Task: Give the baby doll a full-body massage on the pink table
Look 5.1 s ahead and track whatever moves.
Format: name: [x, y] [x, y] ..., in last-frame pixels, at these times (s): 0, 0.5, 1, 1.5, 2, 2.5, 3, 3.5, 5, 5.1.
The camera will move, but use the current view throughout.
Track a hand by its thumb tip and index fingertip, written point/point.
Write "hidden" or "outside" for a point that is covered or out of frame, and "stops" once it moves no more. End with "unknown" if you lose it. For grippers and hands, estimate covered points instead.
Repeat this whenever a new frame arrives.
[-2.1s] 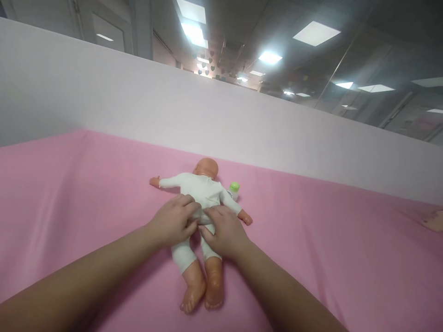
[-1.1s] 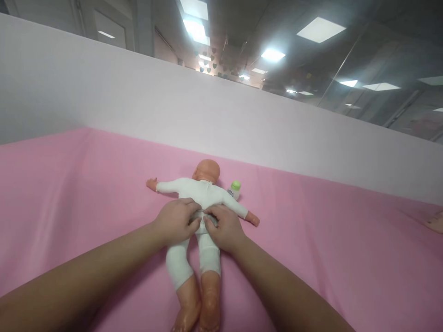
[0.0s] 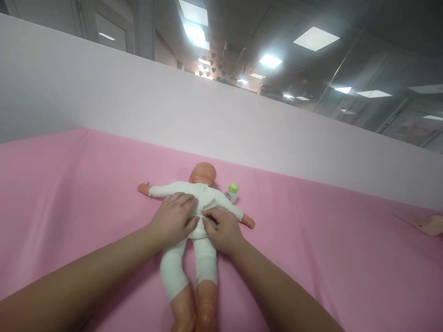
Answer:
baby doll in white outfit: [197, 218] [196, 220] [194, 219] [192, 223] [191, 230] [192, 232] [193, 231] [192, 231] [192, 227] [192, 226]
left hand: [195, 217]/[198, 205] [197, 219]/[199, 215] [196, 216]/[193, 216] [197, 219]/[202, 210] [196, 214]/[198, 208] [197, 209]/[198, 214] [197, 212]/[200, 208] [197, 212]/[200, 197] [184, 202]/[169, 215] [187, 202]/[175, 215]
right hand: [206, 222]/[201, 220] [205, 223]/[198, 213] [207, 219]/[202, 211] [208, 225]/[199, 214] [203, 218]/[202, 206] [204, 212]/[202, 214] [203, 214]/[200, 206] [203, 213]/[203, 197] [213, 213]/[211, 212] [214, 213]/[212, 214]

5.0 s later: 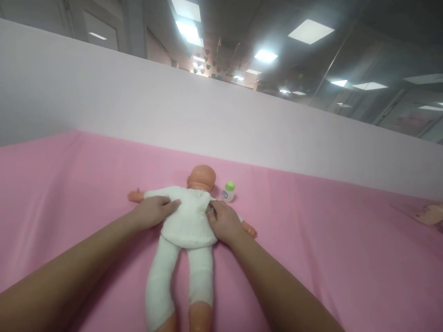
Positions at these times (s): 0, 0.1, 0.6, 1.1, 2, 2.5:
left hand: [180, 201]/[165, 216] [182, 202]/[172, 215] [184, 199]/[173, 211] [192, 217]/[197, 208] [192, 216]/[198, 202] [191, 214]/[194, 212]

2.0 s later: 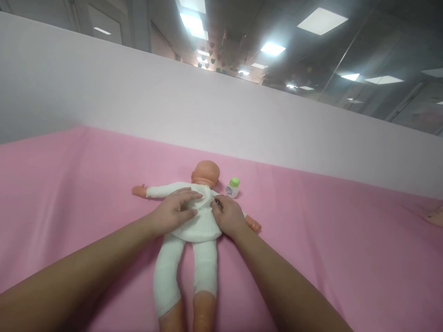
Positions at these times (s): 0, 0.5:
left hand: [197, 211]/[203, 198] [196, 209]/[199, 207]

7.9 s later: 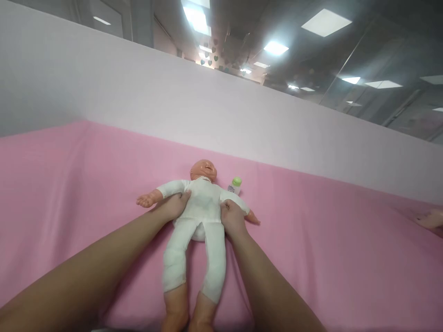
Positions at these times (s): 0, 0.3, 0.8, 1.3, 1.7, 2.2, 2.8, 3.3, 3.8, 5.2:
baby doll in white outfit: [201, 211] [200, 214] [199, 213] [198, 215] [197, 220] stops
left hand: [191, 193]/[185, 203] [182, 198]/[178, 210] [192, 166]/[189, 169] [203, 167]/[197, 164] [202, 171]/[197, 164] [197, 168]/[196, 164] [203, 168]/[197, 165] [197, 166]/[197, 165] unknown
right hand: [221, 205]/[220, 212] [225, 209]/[220, 210] [218, 189]/[212, 186] [210, 169]/[211, 165] [204, 172]/[212, 166] [213, 173]/[213, 166] [207, 170]/[212, 167] [213, 171]/[213, 167] [207, 170]/[213, 168] [205, 172]/[212, 167]

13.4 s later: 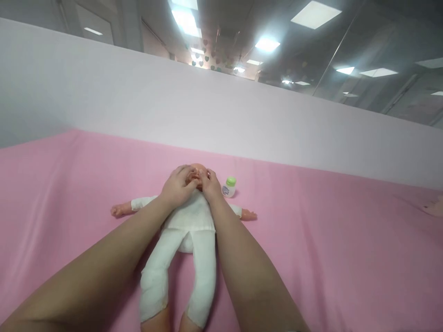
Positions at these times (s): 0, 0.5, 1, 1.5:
left hand: [197, 180]/[199, 171] [194, 187]/[190, 175] [192, 184]/[189, 176] [184, 174]/[189, 178]

